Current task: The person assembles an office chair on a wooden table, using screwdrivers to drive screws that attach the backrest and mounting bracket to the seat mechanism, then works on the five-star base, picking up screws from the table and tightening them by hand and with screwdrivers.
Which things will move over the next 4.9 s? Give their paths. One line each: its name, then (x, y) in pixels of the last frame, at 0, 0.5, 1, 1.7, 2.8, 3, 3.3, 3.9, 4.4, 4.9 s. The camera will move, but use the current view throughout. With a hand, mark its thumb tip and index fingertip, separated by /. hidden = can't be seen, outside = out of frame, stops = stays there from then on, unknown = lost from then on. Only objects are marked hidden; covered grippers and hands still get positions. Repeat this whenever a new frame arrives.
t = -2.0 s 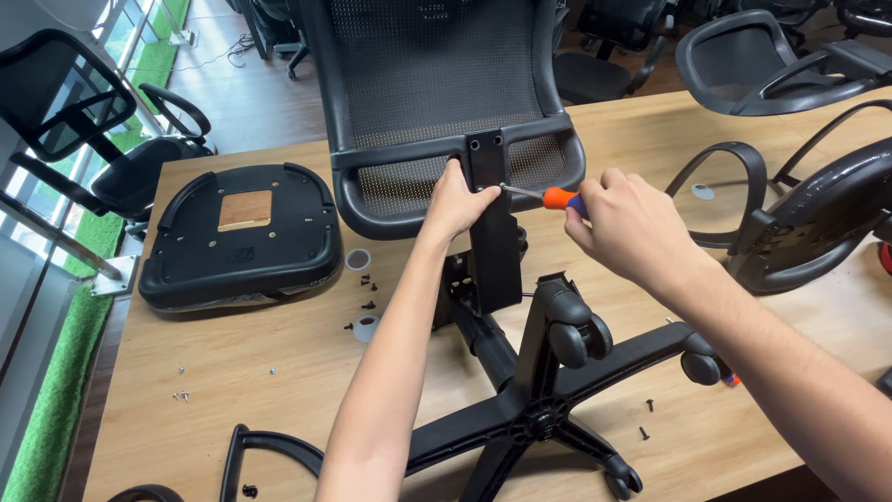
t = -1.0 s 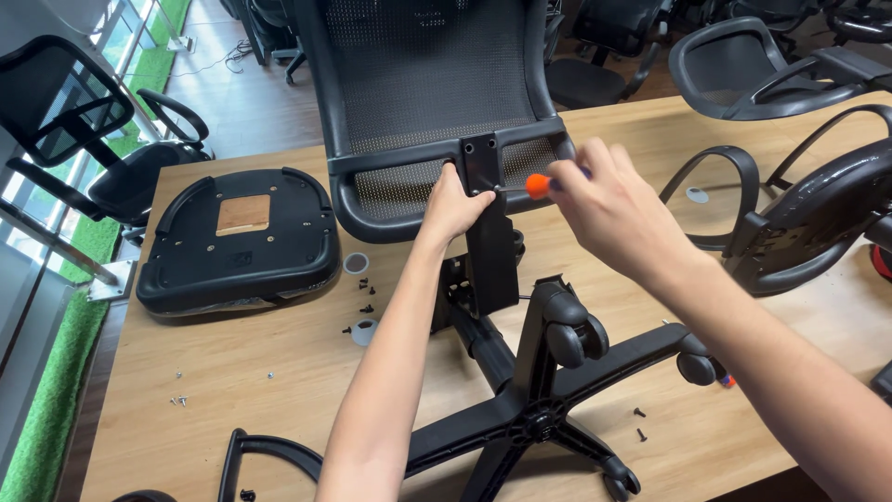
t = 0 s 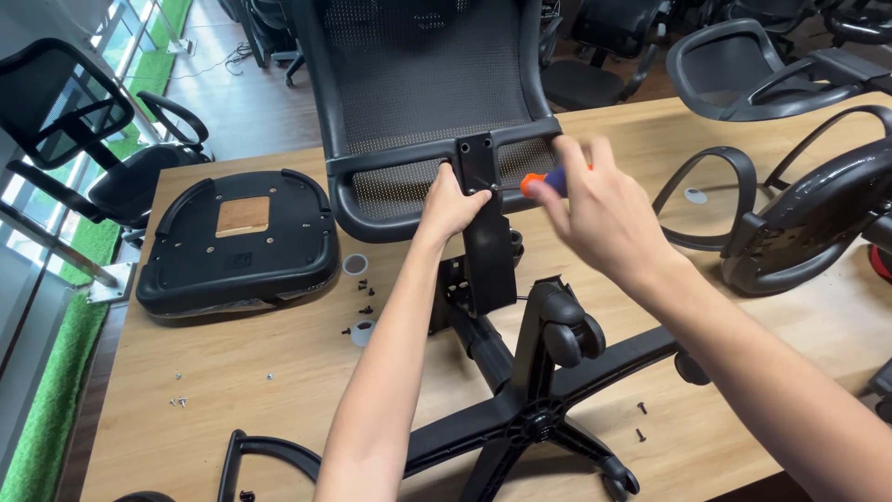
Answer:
large orange and blue screwdriver: (535, 185) (534, 185) (533, 178) (536, 185) (521, 180) (522, 183) (525, 179) (536, 183) (557, 199) (511, 188)
left hand: (488, 194)/(461, 174) (486, 195)/(460, 174) (487, 194)/(460, 176) (486, 193)/(461, 176) (489, 196)/(467, 155) (486, 189)/(480, 171) (485, 190)/(482, 169) (493, 191)/(484, 182) (496, 191)/(482, 183) (491, 201)/(481, 173)
right hand: (529, 191)/(543, 145) (557, 198)/(550, 170) (552, 206)/(535, 172) (554, 196)/(563, 171) (527, 199)/(540, 169) (548, 206)/(533, 182) (545, 195)/(540, 172) (565, 197)/(551, 173) (586, 206)/(586, 188) (506, 202)/(522, 188)

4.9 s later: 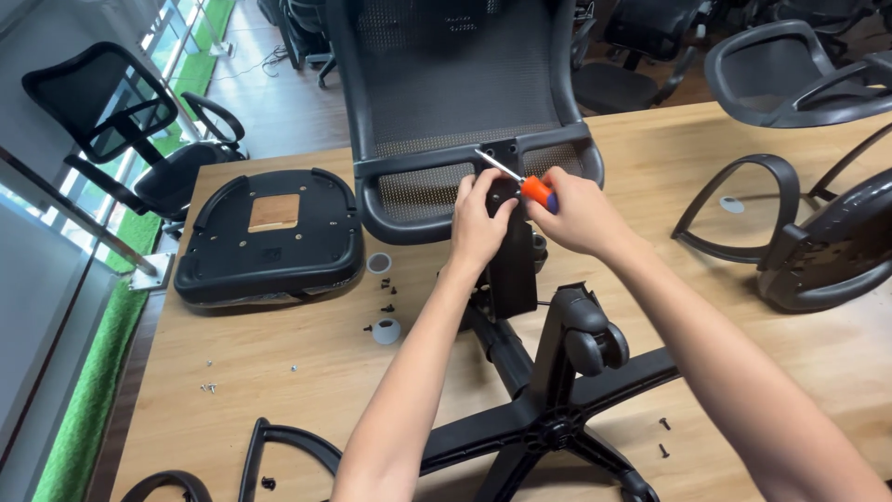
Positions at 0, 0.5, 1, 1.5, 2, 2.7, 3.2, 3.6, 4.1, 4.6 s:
large orange and blue screwdriver: (535, 190) (581, 208) (575, 208) (564, 205) (561, 202) (545, 189) (556, 186) (560, 193) (554, 189) (574, 171)
right hand: (530, 203)/(546, 190) (589, 229)/(599, 211) (585, 227)/(594, 213) (571, 212)/(592, 212) (571, 214)/(598, 213) (553, 211)/(542, 165) (558, 199)/(572, 164) (578, 204)/(595, 181) (597, 207)/(568, 185) (607, 193)/(598, 162)

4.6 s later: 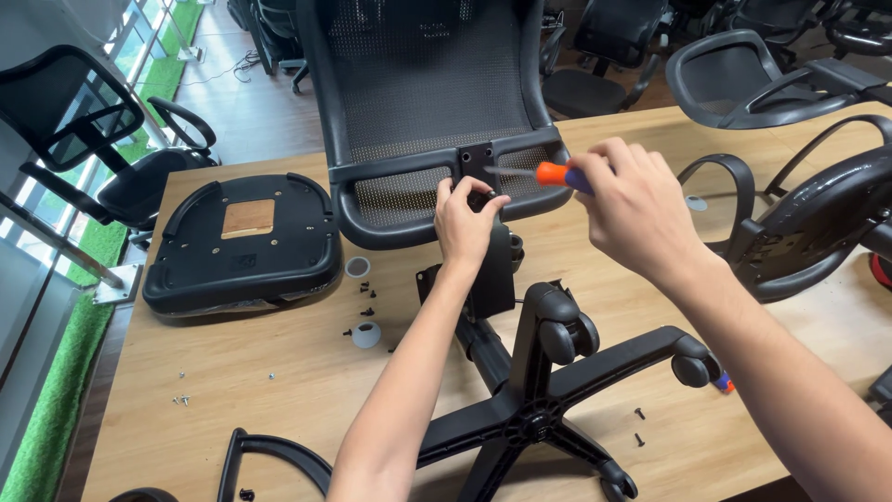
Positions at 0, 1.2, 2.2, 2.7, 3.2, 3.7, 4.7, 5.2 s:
large orange and blue screwdriver: (552, 173) (516, 192) (632, 218) (831, 273) (742, 394) (676, 419) (706, 300) (624, 260)
black mesh chair backrest: (436, 110) (450, 121) (484, 136) (470, 179) stops
five-star chair base with mechanism and bracket: (528, 385) (528, 385) (551, 397) (532, 400) stops
small black screw: (493, 199) hidden (581, 236) (821, 301) hidden hidden (660, 424) (660, 424)
left hand: (506, 198)/(484, 194) (499, 228)/(496, 203) (573, 244)/(569, 234) (821, 301)/(833, 288) (751, 430)/(760, 405) (675, 451)/(686, 434) (682, 292)/(696, 288) (536, 272)/(526, 266)
right hand: (584, 193)/(575, 164) (511, 215)/(514, 216) (618, 244)/(612, 245) (820, 296)/(803, 291) (740, 412)/(730, 403) (683, 438)/(681, 426) (711, 323)/(697, 298) (623, 282)/(620, 259)

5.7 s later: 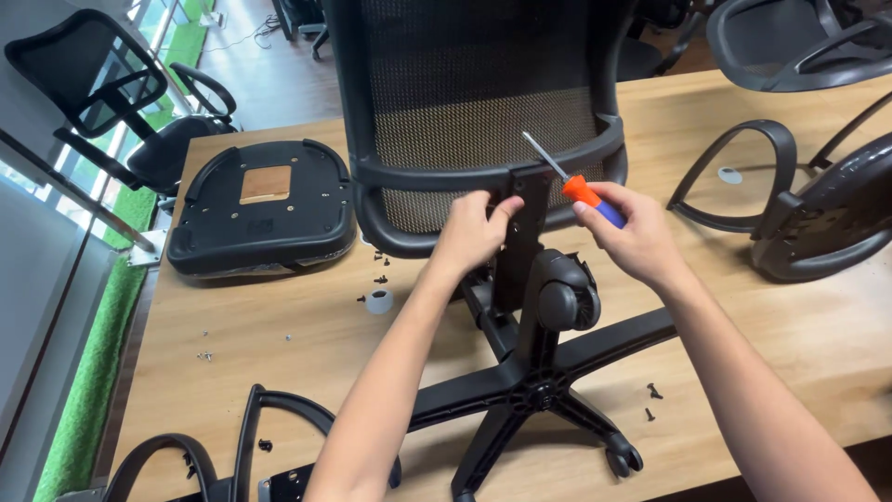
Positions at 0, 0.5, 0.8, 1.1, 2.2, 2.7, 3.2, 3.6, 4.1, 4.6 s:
large orange and blue screwdriver: (578, 190) (556, 198) (550, 195) (542, 193) (510, 184) (513, 182) (519, 182) (525, 182) (513, 180) (501, 178)
black mesh chair backrest: (481, 95) (457, 83) (460, 85) (455, 85) stops
left hand: (519, 198)/(504, 207) (489, 144)/(482, 155) (489, 146)/(490, 147) (485, 142)/(486, 148) (487, 137)/(485, 157) stops
right hand: (574, 209)/(573, 191) (568, 220)/(571, 196) (559, 214)/(567, 193) (551, 210)/(558, 189) (538, 191)/(544, 179) (546, 197)/(537, 179) (556, 195)/(543, 165) (533, 196)/(548, 175) (520, 197)/(541, 171) (487, 210)/(492, 157)

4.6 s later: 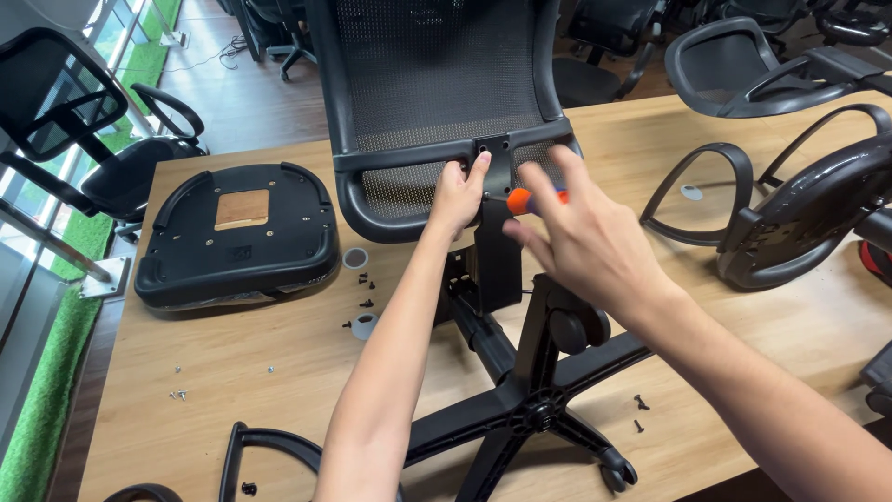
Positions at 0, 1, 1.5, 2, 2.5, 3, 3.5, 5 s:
large orange and blue screwdriver: (521, 201) (515, 200) (518, 196) (525, 193) (524, 203) (525, 200) (528, 199) (550, 216)
right hand: (506, 234)/(512, 180) (548, 230)/(503, 200) (522, 211)/(533, 171) (561, 213)/(537, 184) (551, 221)/(518, 196) (555, 215)/(534, 196) (574, 216)/(539, 195) (556, 230)/(575, 236)

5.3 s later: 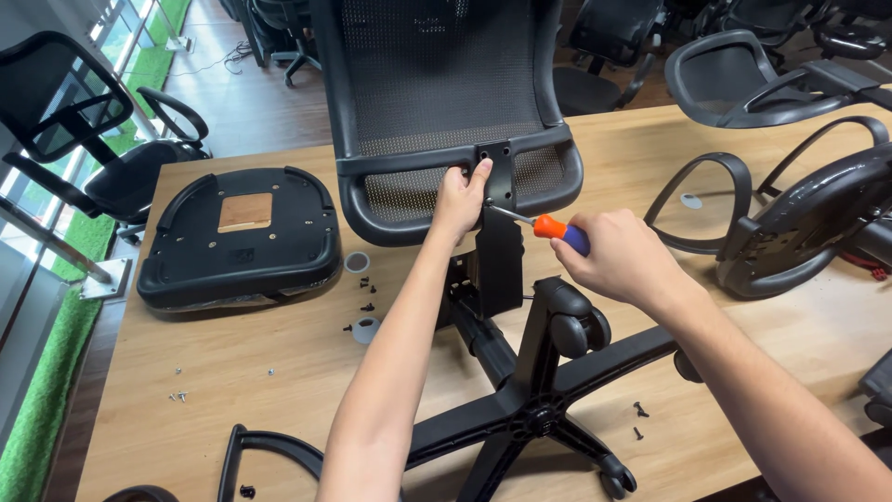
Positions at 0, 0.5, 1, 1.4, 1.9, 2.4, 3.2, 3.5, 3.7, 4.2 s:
large orange and blue screwdriver: (549, 227) (537, 220) (523, 210) (518, 204) (519, 202) (522, 202) (531, 215) (495, 200) (497, 202) (538, 195)
left hand: (489, 159)/(487, 177) (490, 161)/(485, 178) (487, 160)/(484, 177) (484, 159)/(481, 175) (484, 158)/(480, 173) (484, 159)/(480, 174) (484, 162)/(480, 175) (486, 166)/(475, 193) (489, 166)/(477, 193) (480, 176)/(482, 173)
right hand: (554, 243)/(574, 247) (546, 231)/(568, 249) (531, 230)/(541, 216) (530, 219)/(543, 180) (538, 214)/(547, 191) (546, 226)/(524, 194) (515, 225)/(531, 219) (483, 217)/(498, 207) (491, 217)/(499, 204) (526, 207)/(532, 203)

